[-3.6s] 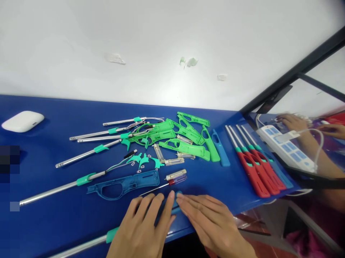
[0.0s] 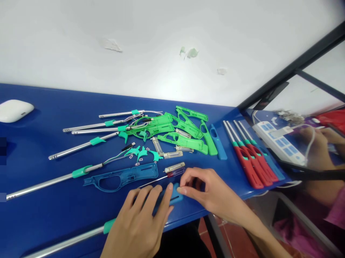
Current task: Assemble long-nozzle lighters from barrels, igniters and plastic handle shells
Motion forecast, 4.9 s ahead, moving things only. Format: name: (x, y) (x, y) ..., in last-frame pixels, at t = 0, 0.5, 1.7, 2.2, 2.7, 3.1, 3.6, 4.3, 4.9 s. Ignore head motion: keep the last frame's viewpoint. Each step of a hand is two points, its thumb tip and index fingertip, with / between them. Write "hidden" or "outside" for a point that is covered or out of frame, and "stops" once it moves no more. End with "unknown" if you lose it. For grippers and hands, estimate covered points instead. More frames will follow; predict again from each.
red-handled screwdriver: (167, 176) (167, 176) (214, 188) (203, 188) (202, 190) (199, 195) (194, 197) (195, 193) (196, 196)
right hand: (178, 188)/(183, 193) (179, 186)/(185, 190) (231, 185)/(230, 180) (219, 184)/(216, 181) (218, 192)/(216, 186) (219, 197)/(208, 192) (197, 198)/(188, 198) (207, 194)/(210, 183) (202, 198)/(199, 189)

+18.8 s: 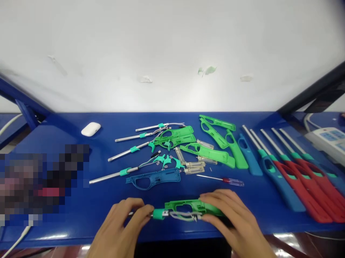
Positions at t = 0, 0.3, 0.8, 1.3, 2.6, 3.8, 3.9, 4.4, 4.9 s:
metal barrel with teal collar and wires: (153, 214) (153, 207) (153, 207) (151, 214) (153, 223) (155, 211) (156, 211) (154, 208) (151, 202)
left hand: (137, 221)/(151, 209) (146, 212)/(154, 198) (156, 210)/(161, 200) (145, 219)/(165, 206) unknown
right hand: (203, 216)/(200, 201) (203, 217)/(199, 203) (203, 216)/(198, 201) (188, 221)/(181, 207) (189, 216)/(185, 224) (213, 220)/(208, 199) (207, 220)/(204, 197) (203, 215)/(197, 210) (199, 212)/(193, 205)

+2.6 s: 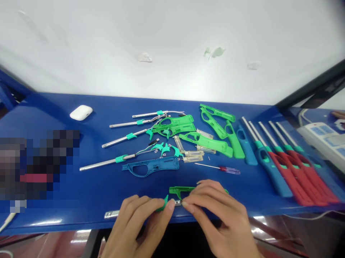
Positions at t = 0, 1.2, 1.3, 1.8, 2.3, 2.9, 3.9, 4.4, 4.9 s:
metal barrel with teal collar and wires: (151, 208) (153, 197) (153, 197) (151, 194) (149, 189) (145, 192) (146, 189) (146, 192) (146, 192)
right hand: (189, 201)/(184, 208) (209, 204)/(205, 186) (204, 205)/(202, 183) (201, 200)/(196, 195) (196, 197)/(191, 191) (196, 197)/(188, 192) (211, 213)/(213, 175) (197, 200)/(190, 192) (196, 201)/(194, 194)

